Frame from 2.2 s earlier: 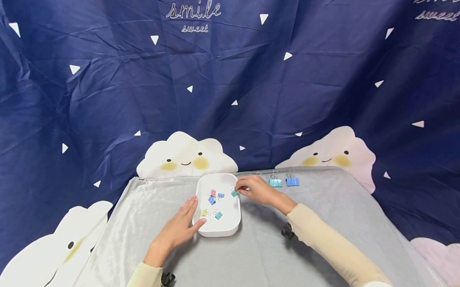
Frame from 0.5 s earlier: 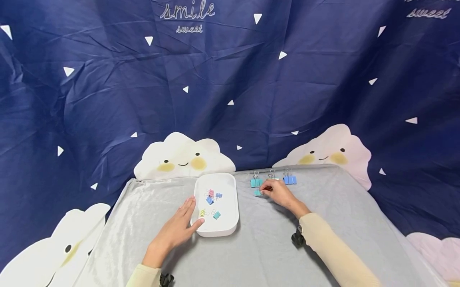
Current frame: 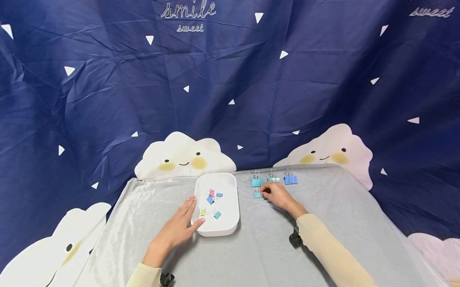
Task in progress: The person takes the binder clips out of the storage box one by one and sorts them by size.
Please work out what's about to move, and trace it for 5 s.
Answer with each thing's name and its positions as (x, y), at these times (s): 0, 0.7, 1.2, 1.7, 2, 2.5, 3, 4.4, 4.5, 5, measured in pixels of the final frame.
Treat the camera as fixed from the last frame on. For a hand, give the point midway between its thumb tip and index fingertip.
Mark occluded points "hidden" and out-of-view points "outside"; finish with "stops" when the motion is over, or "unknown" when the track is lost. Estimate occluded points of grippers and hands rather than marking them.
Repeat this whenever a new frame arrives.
pink binder clip: (211, 192) (211, 192) (211, 192) (211, 192) (211, 192) (211, 192) (211, 192) (205, 201) (204, 201) (209, 195)
right hand: (266, 193) (267, 195) (267, 193) (265, 184) (252, 180) (224, 181) (213, 188) (214, 199) (214, 199) (216, 193)

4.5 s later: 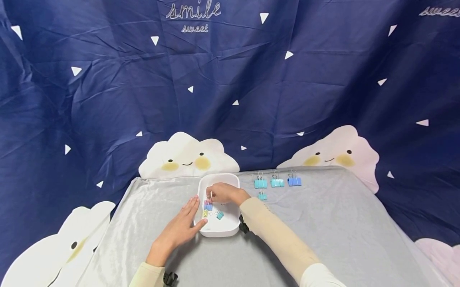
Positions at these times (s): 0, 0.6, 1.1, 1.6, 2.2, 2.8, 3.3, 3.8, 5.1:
pink binder clip: (207, 202) (212, 196) (216, 190) (219, 189) (233, 185) (253, 184) (269, 187) (278, 191) (280, 197)
right hand: (217, 200) (219, 193) (222, 190) (225, 187) (240, 182) (259, 182) (276, 185) (286, 190) (289, 196)

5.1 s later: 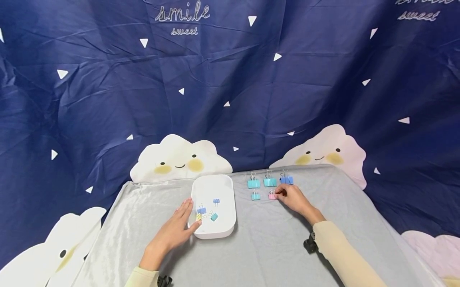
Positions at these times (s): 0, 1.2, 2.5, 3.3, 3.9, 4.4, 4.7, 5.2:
medium blue binder clip: (201, 210) (201, 210) (201, 210) (204, 209) (205, 205) (210, 200) (216, 195) (230, 188)
right hand: (281, 194) (243, 185) (206, 207) (210, 207) (210, 202) (216, 197) (222, 192) (236, 186)

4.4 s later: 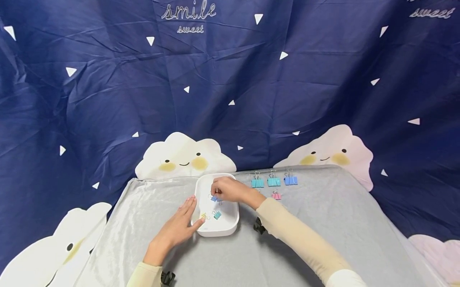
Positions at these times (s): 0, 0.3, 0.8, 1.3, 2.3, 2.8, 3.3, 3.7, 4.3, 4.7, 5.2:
medium blue binder clip: (214, 199) (220, 194) (234, 187) (250, 184) (279, 185) (290, 190) (293, 195) stops
right hand: (220, 195) (225, 191) (240, 185) (256, 182) (286, 183) (298, 188) (301, 193) (301, 193) (302, 191) (301, 187) (279, 181)

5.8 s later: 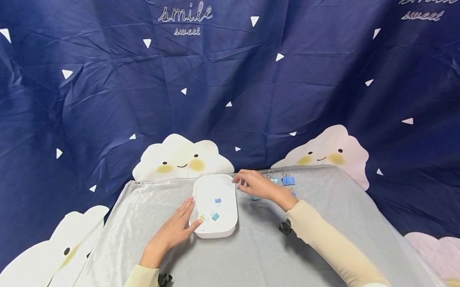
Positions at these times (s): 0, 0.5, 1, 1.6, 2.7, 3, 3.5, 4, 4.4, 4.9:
small yellow binder clip: (201, 218) (201, 218) (201, 218) hidden (209, 202) (210, 200) (214, 197) (224, 191) (236, 190) (249, 196)
right hand: (240, 185) (216, 197) (204, 208) (207, 219) (212, 204) (215, 200) (220, 195) (230, 189) (243, 188) (256, 194)

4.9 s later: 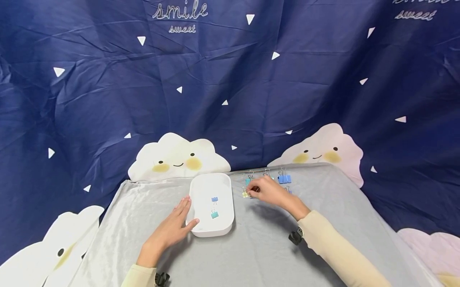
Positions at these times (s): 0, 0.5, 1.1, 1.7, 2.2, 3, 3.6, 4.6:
small yellow binder clip: (245, 195) (252, 204) (256, 211) (256, 210) (256, 212) (256, 212) hidden hidden
right hand: (253, 192) (260, 202) (263, 209) (264, 209) (257, 197) (220, 197) (217, 210) (219, 210)

